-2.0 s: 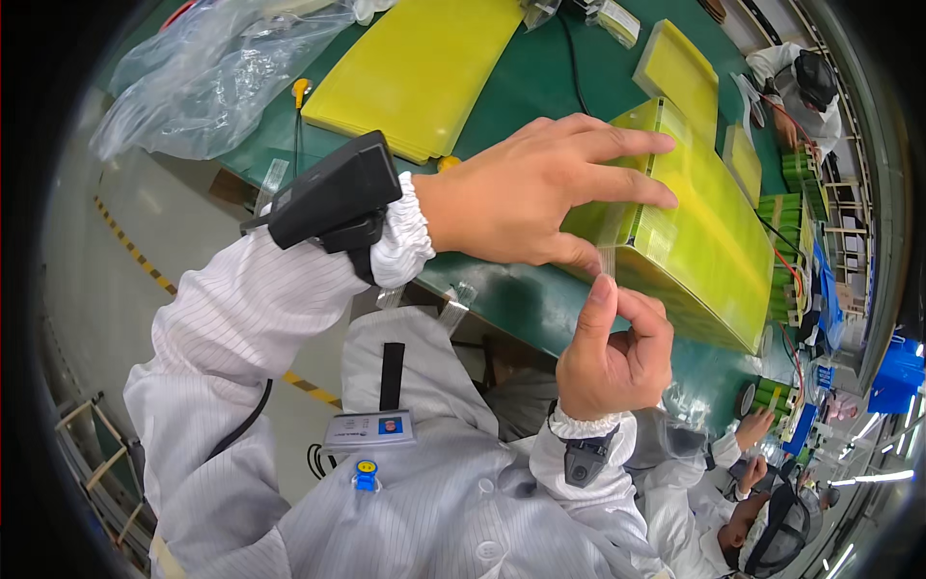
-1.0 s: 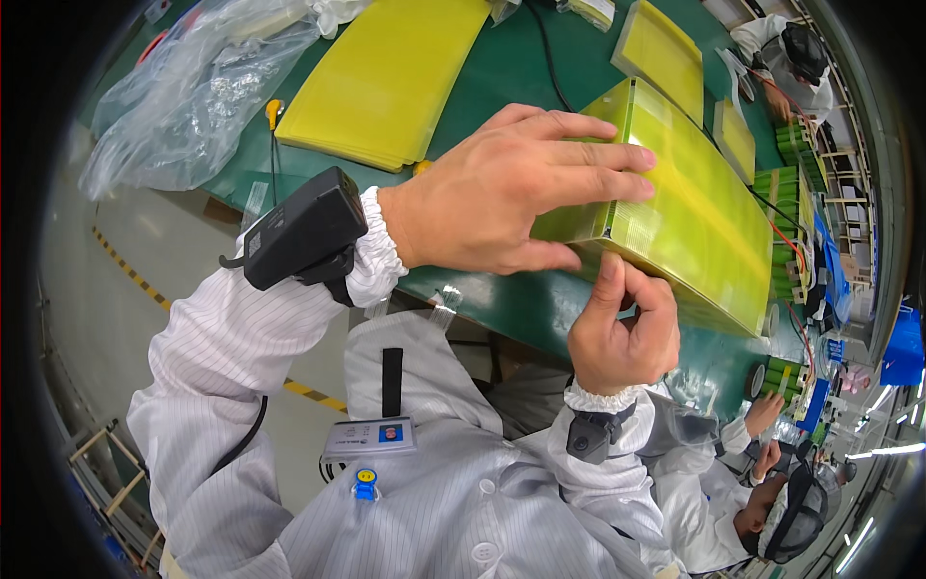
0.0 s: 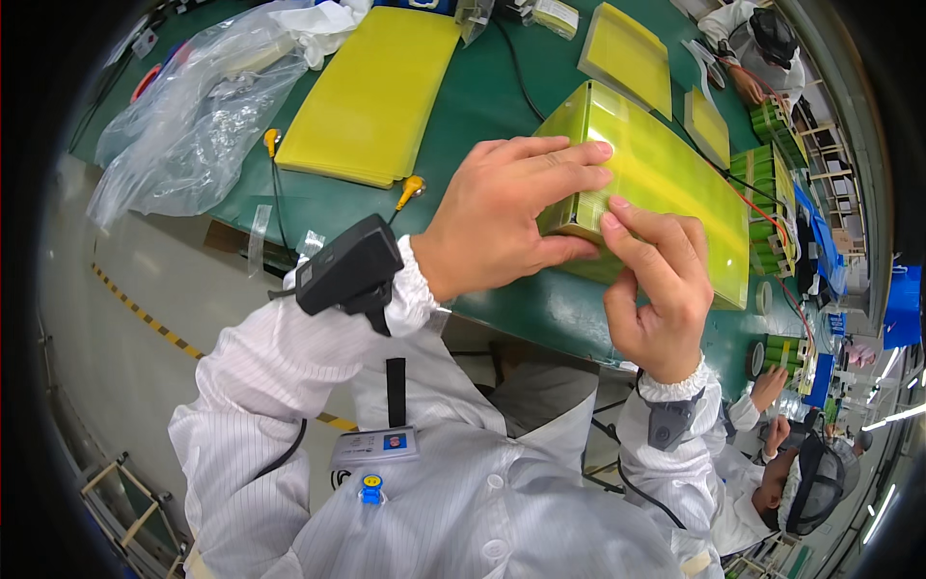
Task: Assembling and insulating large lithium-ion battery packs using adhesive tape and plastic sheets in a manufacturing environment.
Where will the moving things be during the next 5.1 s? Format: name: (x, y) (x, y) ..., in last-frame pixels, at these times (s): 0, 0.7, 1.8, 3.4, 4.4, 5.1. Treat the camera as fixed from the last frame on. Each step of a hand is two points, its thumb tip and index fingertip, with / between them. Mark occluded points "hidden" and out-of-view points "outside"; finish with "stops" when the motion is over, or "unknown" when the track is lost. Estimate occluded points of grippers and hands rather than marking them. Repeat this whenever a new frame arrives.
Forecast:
large yellow-wrapped battery pack: (651, 195) (638, 196) (630, 199) (628, 209) stops
clear filament tape strip: (442, 309) (442, 309) (442, 309) (442, 309) (455, 308) (463, 303)
left hand: (579, 243)/(603, 176) (556, 203)/(604, 156) (545, 203)/(587, 158) (486, 186)/(515, 163) (416, 310)/(435, 291) (412, 311)/(436, 290)
right hand: (630, 269)/(609, 222) (575, 248)/(619, 210) (560, 252)/(615, 212) (572, 335)/(575, 307) (476, 322)/(469, 338) (495, 317)/(491, 333)

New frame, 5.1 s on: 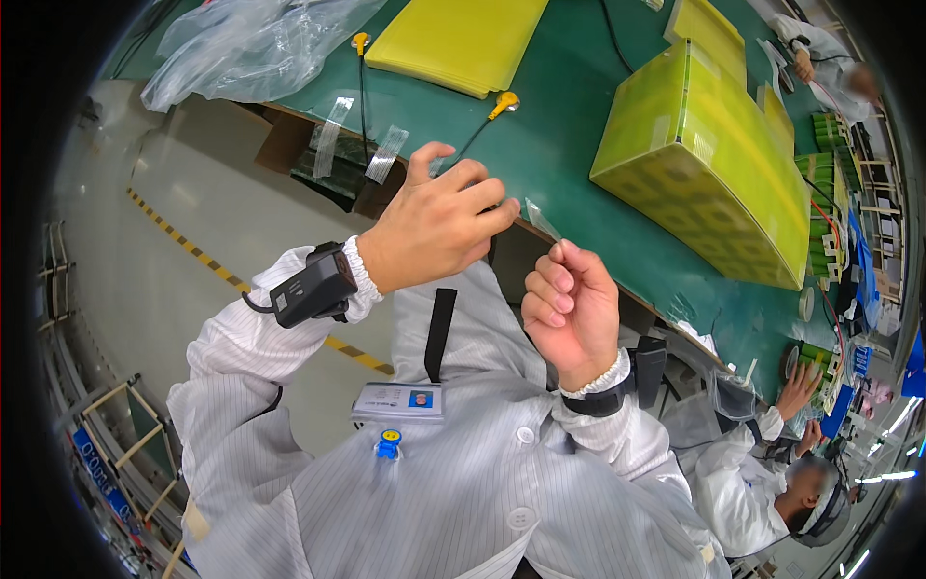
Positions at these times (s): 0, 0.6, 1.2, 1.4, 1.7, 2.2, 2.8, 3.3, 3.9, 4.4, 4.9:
clear filament tape strip: (541, 221) (574, 237) (587, 182) (602, 177) (609, 179) (613, 180) (608, 179) (613, 180) hidden hidden hidden
left hand: (480, 227)/(511, 207) (519, 191)/(531, 172) (574, 160)/(572, 151) (590, 155)/(588, 150) (597, 156)/(599, 153) (602, 158)/(605, 153) (567, 177)/(592, 155) (577, 215)/(593, 149) (646, 154)/(715, 129) (647, 165)/(715, 132) (641, 161)/(716, 136)
right hand: (569, 243)/(564, 257) (569, 280)/(586, 288) (583, 208)/(599, 223) (594, 200)/(610, 220) (602, 200)/(618, 223) (610, 203)/(624, 219) (613, 203)/(626, 221) (613, 198)/(625, 214) (611, 192)/(622, 205) (616, 188)/(626, 202) (591, 193)/(595, 192)

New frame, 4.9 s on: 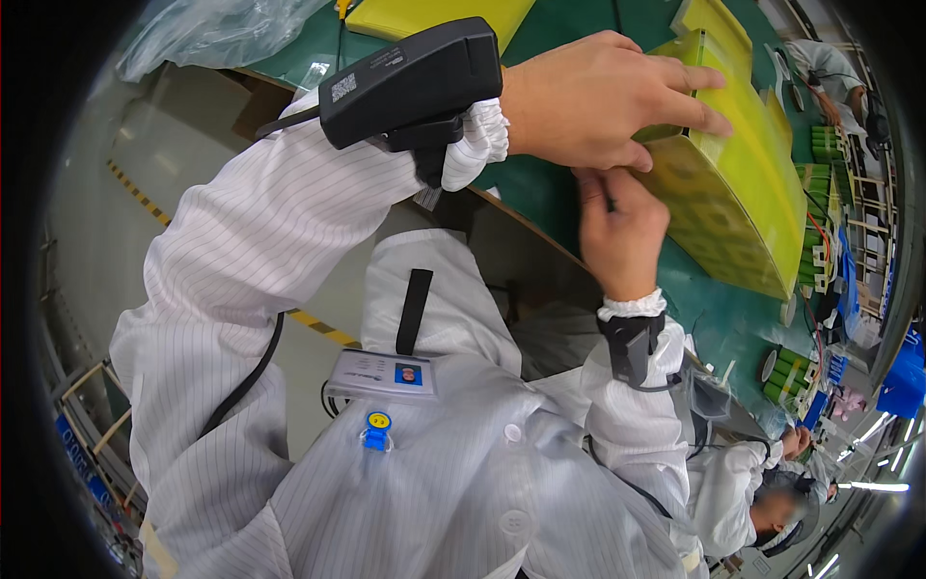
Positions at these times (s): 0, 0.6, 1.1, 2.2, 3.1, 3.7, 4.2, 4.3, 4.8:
large yellow-wrapped battery pack: (719, 169) (702, 151) (702, 155) (700, 155) (718, 167) (699, 160) stops
clear filament tape strip: (435, 179) (435, 179) (435, 179) (435, 179) (435, 179) (435, 179) (435, 179) (435, 179) (435, 157)
left hand: (636, 150)/(722, 134) (594, 191)/(567, 153) (616, 192)/(562, 155) (565, 162)/(556, 149) (694, 205)/(773, 197) (713, 212)/(775, 185) (326, 172)/(328, 146) (333, 185)/(334, 163) (395, 201)/(410, 153)
right hand: (579, 179)/(583, 178) (739, 222)/(783, 184) (718, 220)/(770, 182) (771, 255)/(787, 221) (728, 296)/(738, 288) (704, 300)/(703, 295) (461, 262)/(449, 260) (443, 225)/(430, 229) (443, 186)/(438, 193)

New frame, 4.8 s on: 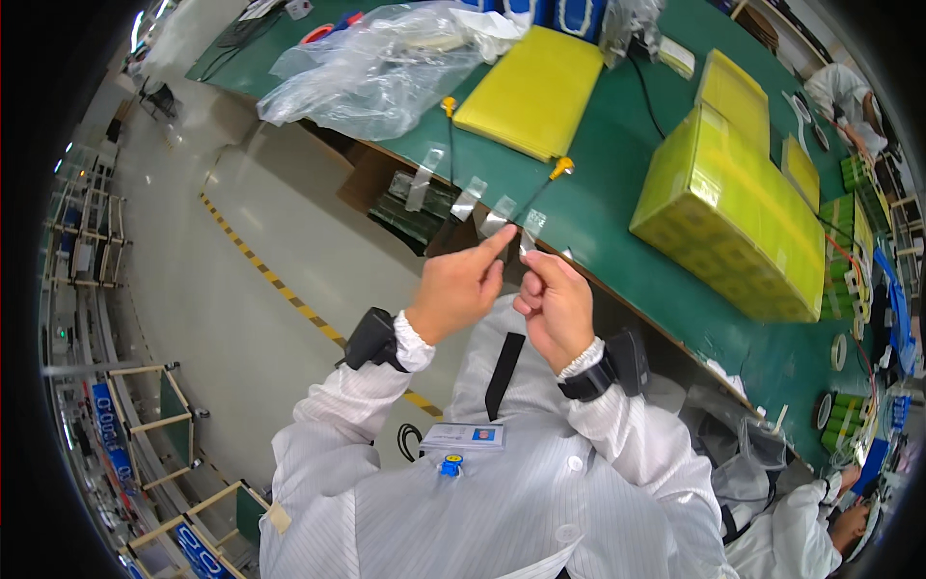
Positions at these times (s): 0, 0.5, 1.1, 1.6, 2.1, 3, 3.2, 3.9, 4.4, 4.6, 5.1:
large yellow-wrapped battery pack: (731, 217) (731, 217) (731, 217) (731, 217) (731, 217) (731, 217) (731, 217) (754, 238) (763, 250) (771, 255) (786, 272)
clear filament tape strip: (531, 232) (548, 238) (614, 214) (720, 383) (761, 398) (767, 342) (772, 344) (809, 307) (827, 337) (811, 338) (768, 342)
left hand: (498, 266)/(511, 230) (526, 274)/(536, 229) (520, 274)/(534, 228) (667, 345)/(677, 311) (737, 381)/(733, 372) (744, 325)/(805, 298) (746, 330)/(812, 316) (766, 300)/(817, 290) (761, 293)/(812, 282) (757, 295)/(812, 285) (729, 324)/(806, 292)
right hand: (535, 256)/(531, 262) (564, 246)/(558, 256) (625, 242)/(620, 255) (719, 392)/(719, 392) (762, 399)/(763, 399) (752, 347)/(758, 343) (758, 349)/(762, 346) (739, 325)/(801, 307) (772, 354)/(798, 334) (777, 389)/(778, 383) (757, 340)/(755, 333)

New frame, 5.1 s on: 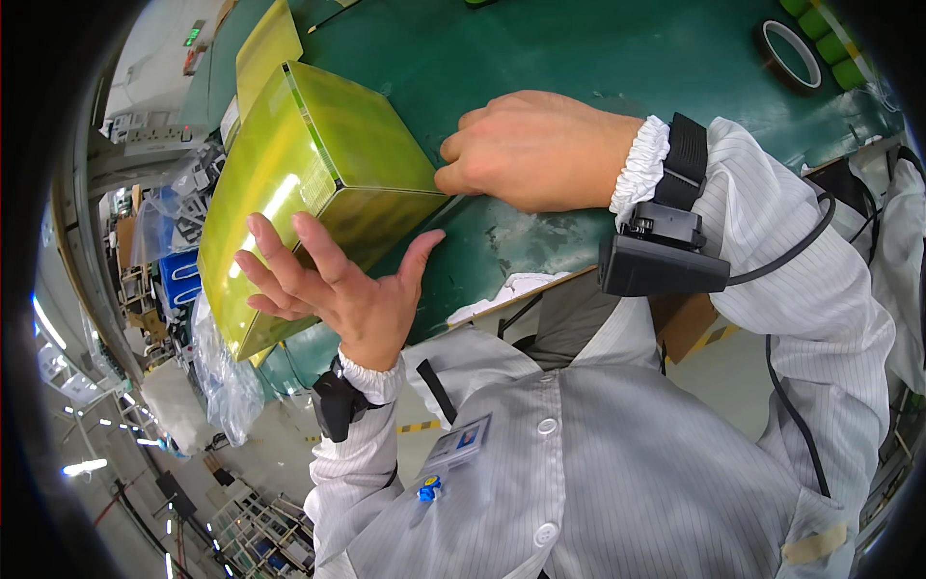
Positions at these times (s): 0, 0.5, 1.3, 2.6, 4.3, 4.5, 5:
large yellow-wrapped battery pack: (311, 195) (311, 195) (313, 185) (317, 172) (311, 200) (307, 206) (311, 194)
clear filament tape strip: (451, 206) (446, 200) (450, 189) (429, 191) hidden hidden hidden
left hand: (435, 233)/(294, 204) (427, 219)/(303, 197) (396, 218)/(419, 183) (416, 212)/(413, 189) (301, 275)/(237, 212) (305, 276)/(240, 210) (297, 283)/(232, 216)
right hand: (483, 185)/(477, 179) (490, 174)/(468, 169) (490, 165)/(482, 165) (447, 160)/(435, 160) (439, 206)/(462, 180) (442, 211)/(462, 172) (451, 197)/(448, 180)

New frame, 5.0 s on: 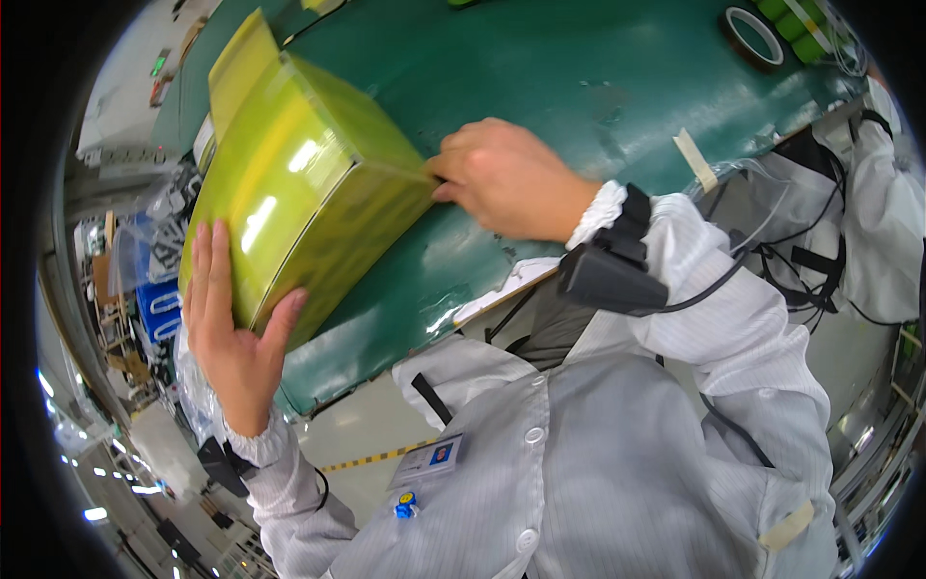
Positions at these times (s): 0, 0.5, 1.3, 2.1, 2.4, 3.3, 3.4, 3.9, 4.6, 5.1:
large yellow-wrapped battery pack: (304, 195) (305, 191) (299, 188) (300, 207) (287, 217) (307, 206) (308, 212) (337, 217) (359, 190) (358, 200)
left hand: (290, 294)/(220, 221) (286, 294)/(219, 220) (291, 287)/(225, 218) (300, 327)/(276, 306) (267, 357)/(249, 307) (248, 347)/(246, 292) (252, 358)/(249, 300) (300, 379)/(280, 326) (320, 367)/(278, 329) (239, 368)/(229, 303)
right hand: (445, 195)/(441, 178) (433, 206)/(433, 189) (438, 201)/(453, 188) (446, 188)/(444, 117) outside/(405, 38) (452, 3)/(412, 44) (458, 2)/(415, 42) (489, 20)/(448, 52) (537, 19)/(501, 43) (548, 24)/(515, 43)

